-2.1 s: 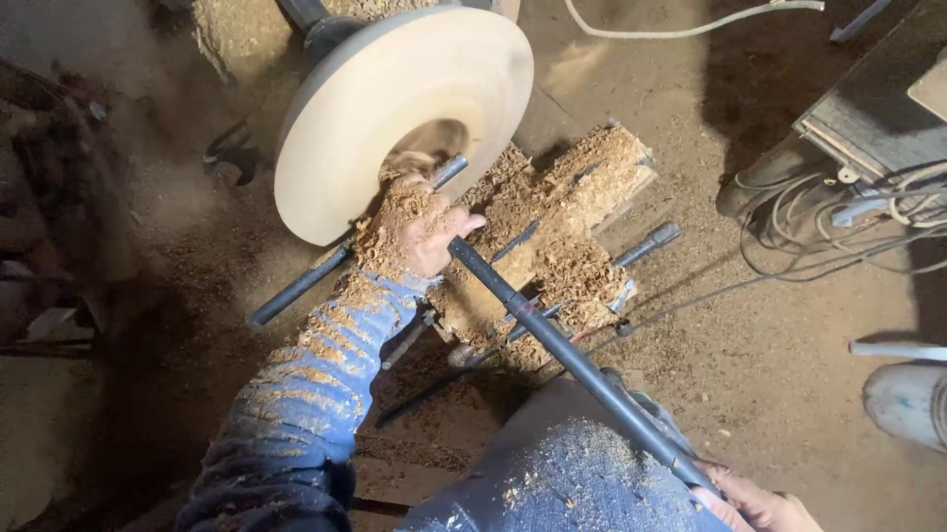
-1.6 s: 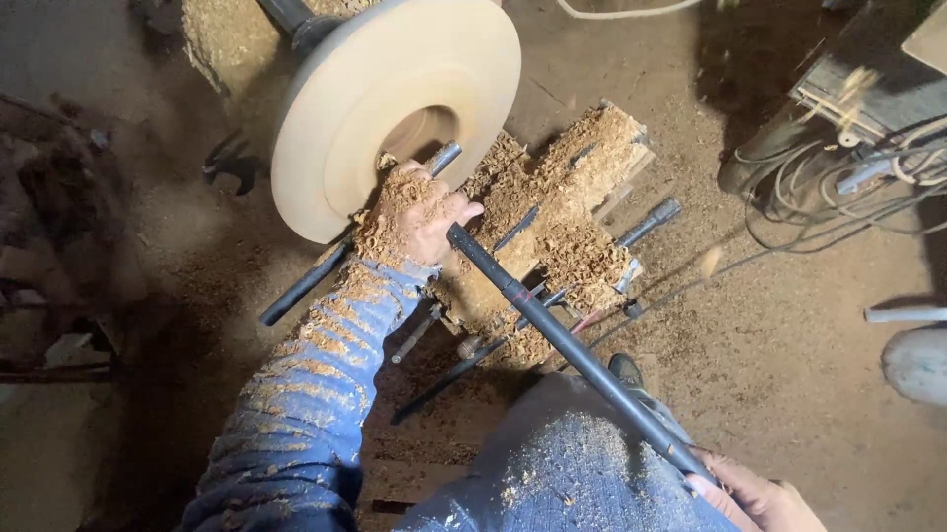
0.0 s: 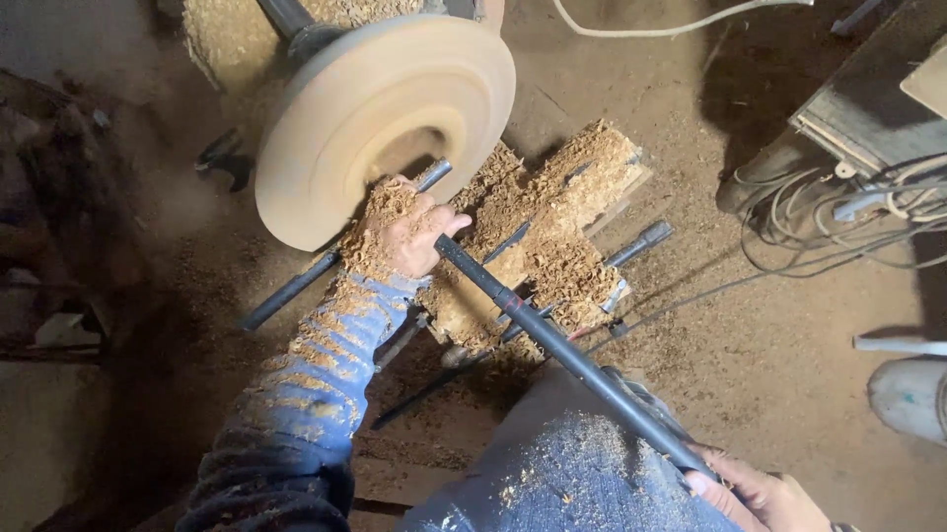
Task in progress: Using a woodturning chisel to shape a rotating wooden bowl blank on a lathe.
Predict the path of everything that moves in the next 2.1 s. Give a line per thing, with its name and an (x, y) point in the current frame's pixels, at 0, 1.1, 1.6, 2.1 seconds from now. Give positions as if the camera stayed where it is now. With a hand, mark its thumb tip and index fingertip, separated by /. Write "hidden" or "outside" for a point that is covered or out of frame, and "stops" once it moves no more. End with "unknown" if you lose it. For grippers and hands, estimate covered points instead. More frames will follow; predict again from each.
long dark metal woodturning chisel: (559, 349) (558, 352) (571, 340) (604, 334)
left hand: (473, 223)/(431, 223) (472, 219)/(421, 217) (458, 208)/(429, 221) (483, 236)/(479, 255)
right hand: (694, 481)/(674, 443) (680, 492)/(663, 458) (705, 465)/(687, 434) unknown

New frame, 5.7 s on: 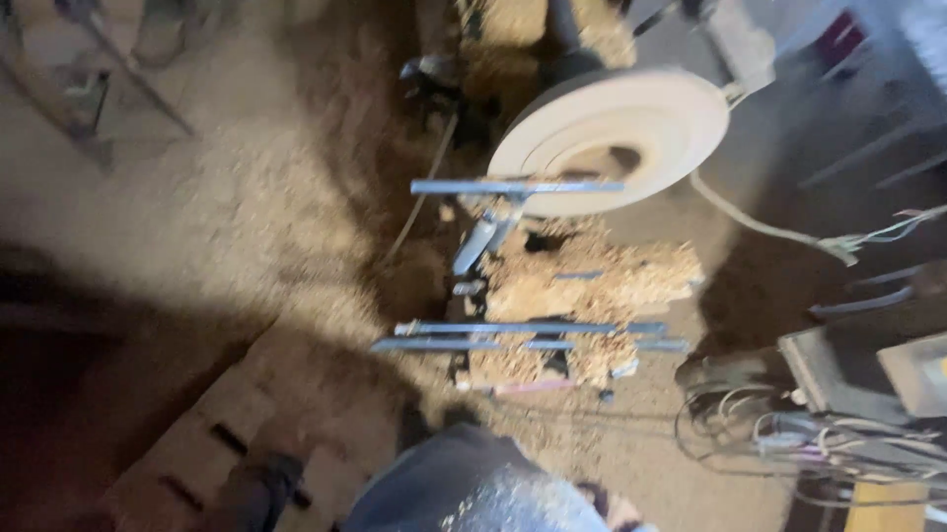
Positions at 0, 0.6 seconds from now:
left hand: (324, 427)/(316, 410) (287, 436)/(276, 431)

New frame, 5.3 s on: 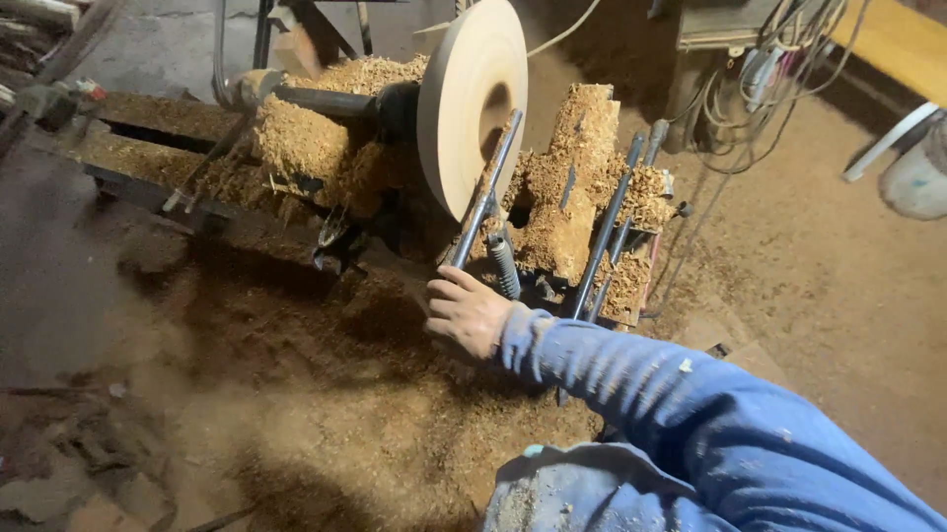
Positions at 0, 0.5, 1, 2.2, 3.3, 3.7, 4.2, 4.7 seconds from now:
long dark metal woodturning chisel: (605, 233) (605, 233) (605, 233) (605, 233) (605, 233) (605, 233) (592, 244) (628, 236)
right hand: (429, 327)/(433, 323) (617, 449)/(601, 434) (733, 394)/(692, 355) (758, 303)/(740, 297) (789, 247)/(762, 241) (777, 255)/(786, 261) (803, 266)/(787, 264) (810, 205)/(781, 177)

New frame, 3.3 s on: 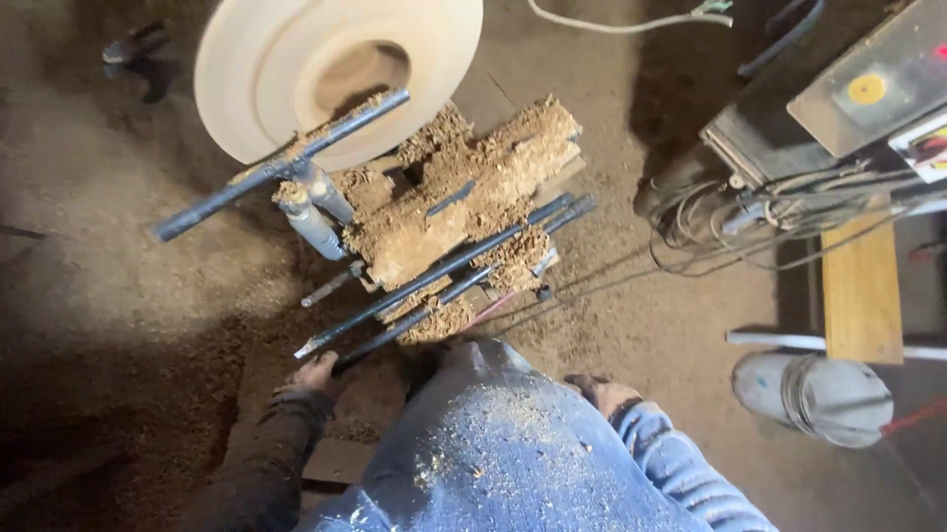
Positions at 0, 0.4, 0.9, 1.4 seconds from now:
long dark metal woodturning chisel: (436, 272) (436, 272) (452, 260) (465, 289)
left hand: (350, 364)/(335, 369) (359, 374)/(351, 359) (360, 328)/(343, 319) (366, 367)/(343, 370)
right hand: (567, 402)/(565, 375) (571, 390)/(575, 398) (573, 417)/(570, 403) (605, 389)/(613, 346)

